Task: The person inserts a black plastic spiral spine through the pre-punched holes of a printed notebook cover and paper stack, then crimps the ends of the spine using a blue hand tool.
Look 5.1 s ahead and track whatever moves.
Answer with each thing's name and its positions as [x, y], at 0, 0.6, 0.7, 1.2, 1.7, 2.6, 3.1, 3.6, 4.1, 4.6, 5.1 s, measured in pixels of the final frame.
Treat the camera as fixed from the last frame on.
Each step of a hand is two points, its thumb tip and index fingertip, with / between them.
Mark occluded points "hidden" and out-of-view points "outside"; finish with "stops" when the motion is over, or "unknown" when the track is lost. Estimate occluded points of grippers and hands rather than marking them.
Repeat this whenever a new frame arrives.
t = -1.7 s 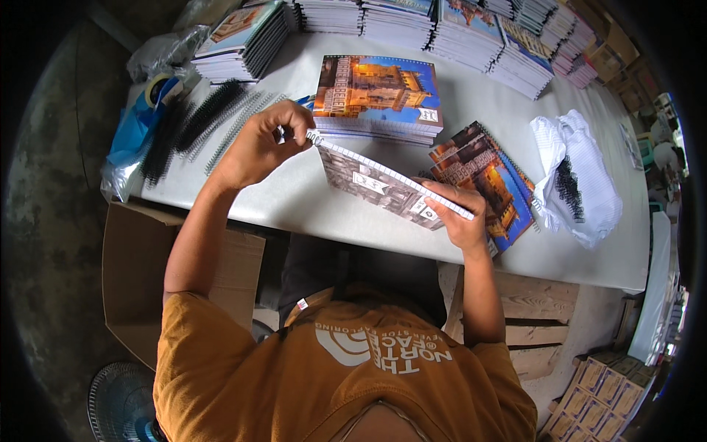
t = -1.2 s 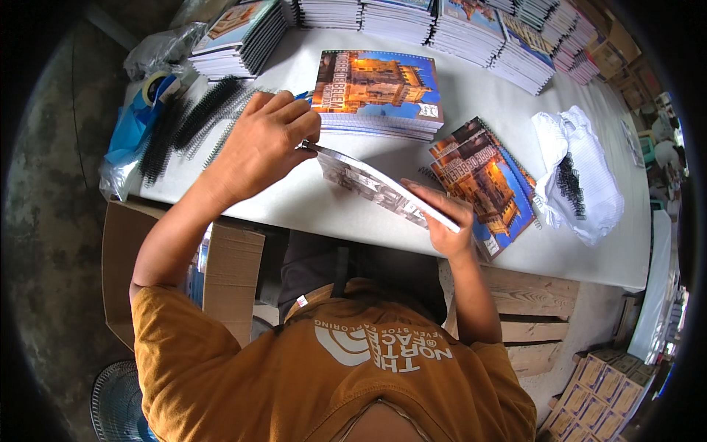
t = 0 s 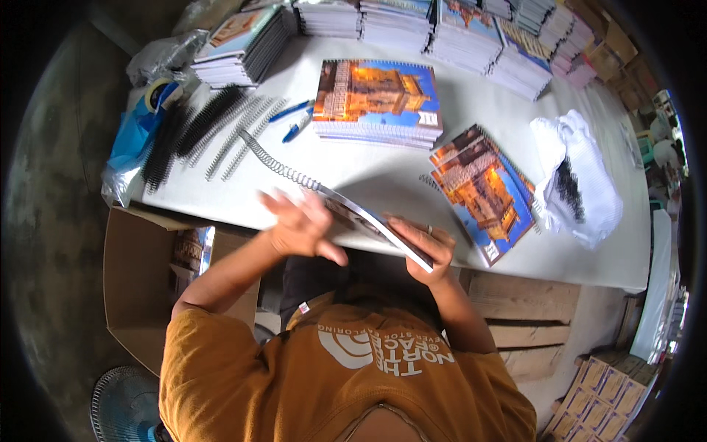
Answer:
castle-cover notebook: [367, 224] [372, 237] [361, 244] [362, 234] [369, 218] [394, 252] [376, 234] [479, 93] [477, 199] [444, 189] [444, 189]
castle-cover notebook: [377, 93] [377, 93] [377, 93] [377, 93] [377, 93] [377, 93] [377, 93] [377, 93] [377, 93] [384, 90] [396, 138]
castle-cover notebook: [487, 206] [487, 206] [487, 206] [487, 206] [487, 206] [487, 206] [487, 206] [490, 202] [605, 190] [482, 180] [487, 182]
black spiral coil: [282, 168] [297, 185] [292, 190] [288, 179] [329, 175] [393, 202] [397, 219] [479, 164] [452, 226] [445, 217] [445, 217]
left hand: [335, 253]/[287, 181] [352, 264]/[313, 195] [353, 262]/[307, 190] [330, 252]/[298, 184] [371, 296]/[370, 231] [358, 223]/[369, 191] [356, 207]/[360, 198] [397, 117]/[401, 108] [432, 174]/[412, 160] [382, 129]/[394, 94] [314, 168]/[288, 130]
right hand: [400, 232]/[393, 218] [383, 238]/[381, 219] [375, 245]/[373, 226] [376, 234]/[371, 216] [368, 229]/[367, 203] [388, 261]/[399, 196] [385, 224]/[400, 216] [515, 206]/[543, 189] [627, 231]/[628, 225] [524, 187]/[538, 176] [459, 190]/[462, 167]

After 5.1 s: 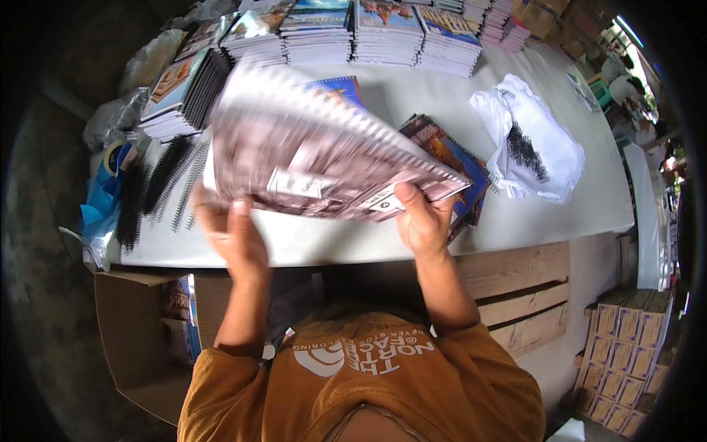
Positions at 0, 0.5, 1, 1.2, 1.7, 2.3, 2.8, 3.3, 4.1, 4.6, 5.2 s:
castle-cover notebook: [326, 155] [323, 205] [335, 198] [340, 189] [336, 192] [317, 208] [308, 235] [304, 247] [303, 251] [302, 236] [298, 220]
black spiral coil: hidden [204, 187] [211, 222] [226, 193] [232, 173] [235, 181] [204, 200] [235, 221] [254, 232] [251, 205] [268, 186]
left hand: [254, 203]/[226, 174] [253, 205]/[252, 182] [200, 172]/[211, 160] [237, 174]/[252, 187] [249, 172]/[247, 169] [260, 192]/[230, 143] [288, 266]/[231, 214] [284, 273]/[211, 213] [310, 291]/[266, 227] [322, 305]/[297, 239] [345, 300]/[304, 243]
right hand: [390, 188]/[389, 165] [357, 216]/[353, 205] [370, 207]/[365, 188] [372, 190]/[370, 172] [370, 195]/[363, 179] [357, 211]/[344, 196] [337, 237]/[324, 223] [324, 247]/[315, 230] [320, 245]/[305, 230] [314, 243]/[302, 218] [303, 255]/[303, 208]

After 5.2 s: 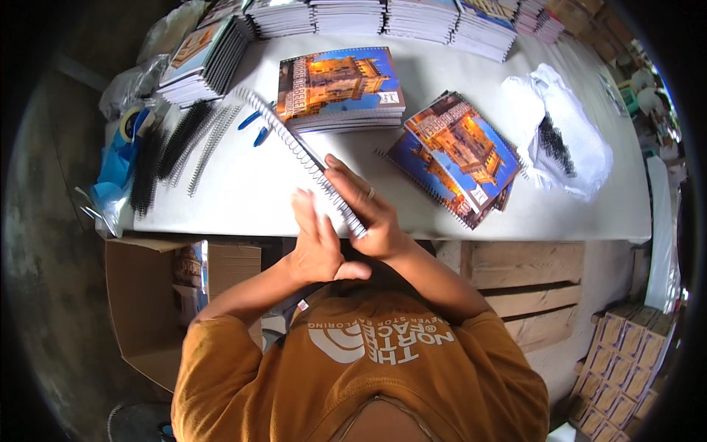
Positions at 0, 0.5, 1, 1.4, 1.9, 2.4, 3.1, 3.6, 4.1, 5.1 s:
castle-cover notebook: [326, 186] [340, 217] [482, 92] [468, 150] [471, 145] [477, 155] [478, 148] [479, 150] [467, 139] [467, 139]
castle-cover notebook: [464, 149] [464, 149] [451, 172] [441, 188] [452, 181] hidden hidden hidden hidden hidden
small pile of spiral notebooks: [500, 200] [500, 200] [480, 178] [463, 161] [467, 153] [473, 147] [476, 150] [478, 153] [467, 143] [467, 143]
castle-print cover sheet: hidden hidden hidden hidden hidden hidden hidden [336, 59] [336, 59] [365, 39]
black spiral coil: [296, 149] [360, 184] [463, 148] [449, 179] [464, 177] [480, 191] [479, 186] [469, 183] [470, 176] [470, 176]
left hand: [366, 275]/[330, 210] [319, 188]/[322, 173] [387, 91]/[351, 53] [409, 186]/[417, 118] [423, 195]/[429, 112] [437, 194]/[442, 114] [440, 187]/[445, 116] [491, 133]/[462, 86] [400, 66]/[364, 44] [339, 36]/[338, 14]
right hand: [328, 223]/[333, 173] [347, 194]/[354, 184] [517, 167]/[542, 163] [443, 215]/[505, 200] [469, 207]/[514, 183] [486, 200]/[522, 172] [486, 195]/[527, 167] [505, 177]/[481, 166] [441, 162]/[466, 131] [354, 102]/[352, 100]

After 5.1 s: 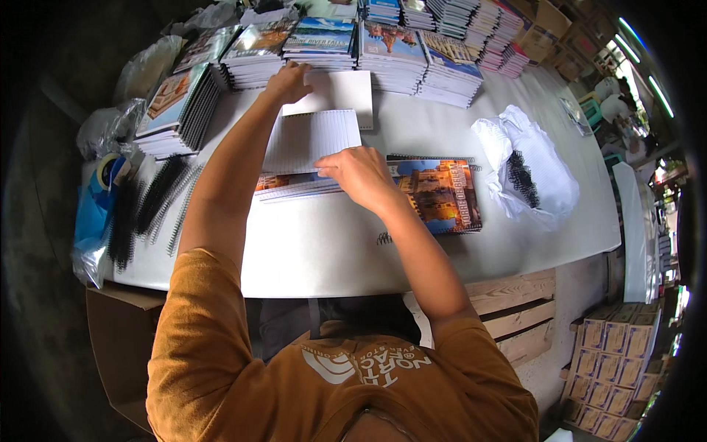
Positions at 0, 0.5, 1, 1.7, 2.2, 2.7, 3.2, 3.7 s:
castle-cover notebook: [312, 141] [328, 145] [328, 154] [354, 172] [347, 219] [311, 269] [296, 260] [298, 254]
castle-print cover sheet: [334, 95] [335, 98] [256, 114] [399, 69] [399, 71] [333, 230] [317, 235] hidden
blue-handled pliers: [244, 194] [244, 194] [244, 194] [214, 136] [248, 145] [281, 154] stops
left hand: [309, 91]/[309, 67] [346, 106]/[366, 75] [330, 113]/[327, 115] [228, 157]/[222, 156] [303, 238]/[315, 210] [271, 260]/[261, 248] [250, 265]/[227, 244] [261, 257]/[253, 235]
right hand: [325, 172]/[322, 168] [336, 178]/[324, 177] [328, 176]/[323, 172] [420, 137]/[424, 124] [386, 235]/[383, 217] [343, 258]/[353, 241] [336, 262]/[354, 239] [327, 261]/[331, 246]

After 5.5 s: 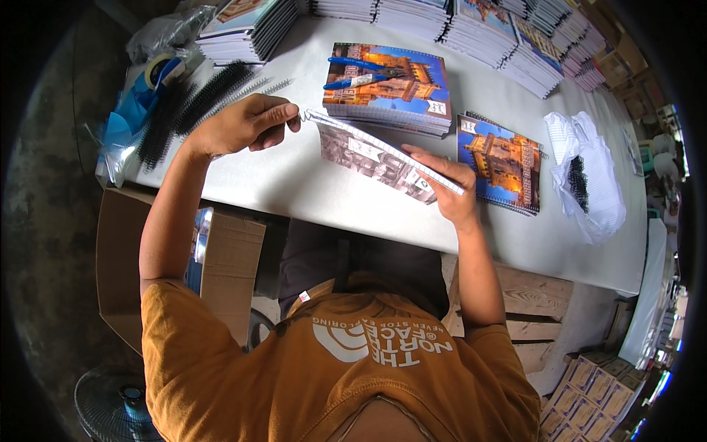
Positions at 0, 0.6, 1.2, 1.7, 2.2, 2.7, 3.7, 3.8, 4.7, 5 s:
castle-cover notebook: [378, 159] [375, 161] [374, 166] [374, 164] [372, 170] [372, 163] [362, 200] [356, 211] [356, 199] [352, 190]
black spiral coil: [271, 124] [260, 136] [236, 165] [252, 141] [233, 165] [278, 121] [256, 142] [262, 150] [261, 138] [297, 148]
left hand: [301, 111]/[289, 132] [293, 128]/[299, 115] [292, 136]/[302, 134] [294, 128]/[300, 111] [290, 134]/[302, 137] [298, 123]/[298, 106] [323, 232]/[280, 151] [314, 209]/[241, 119] [359, 116]/[316, 143] [335, 98]/[310, 36]
right hand: [418, 176]/[413, 155] [421, 181]/[411, 160] [423, 182]/[412, 161] [416, 183]/[409, 162] [415, 185]/[407, 164] [411, 181]/[404, 157] [387, 212]/[389, 190] [382, 218]/[382, 197] [377, 204]/[369, 181] [378, 198]/[370, 174]

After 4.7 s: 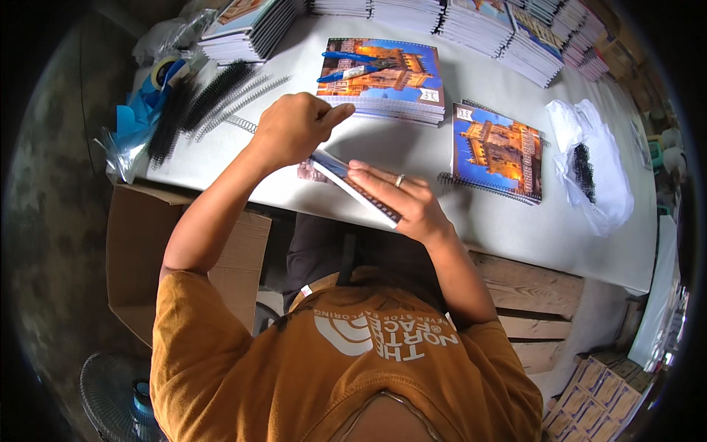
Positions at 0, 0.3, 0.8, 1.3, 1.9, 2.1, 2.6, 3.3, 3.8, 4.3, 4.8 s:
castle-cover notebook: [348, 186] [345, 178] [353, 185] [357, 190] [359, 173] [354, 195] [379, 215] [406, 216] [436, 233] [496, 150] [503, 157]
black spiral coil: [254, 129] [277, 133] [279, 134] [275, 125] [306, 126] [300, 140] [374, 148] [412, 164] [455, 199] [492, 188] [489, 189]
left hand: [350, 106]/[311, 134] [316, 87]/[293, 32] [339, 231]/[308, 159] [357, 219]/[319, 146] [363, 232]/[338, 164] [365, 227]/[360, 180] [330, 153]/[335, 137] [396, 165]/[406, 155] [419, 181]/[427, 165] [476, 134]/[451, 102] [465, 189]/[468, 115]
right hand: [370, 191]/[359, 167] [371, 185]/[361, 161] [363, 193]/[355, 166] [354, 190]/[346, 165] [353, 183]/[350, 151] [337, 191]/[341, 154] [369, 157]/[376, 140] [417, 175]/[420, 170] [430, 192]/[445, 184] [539, 174]/[548, 171] [527, 191]/[541, 187]

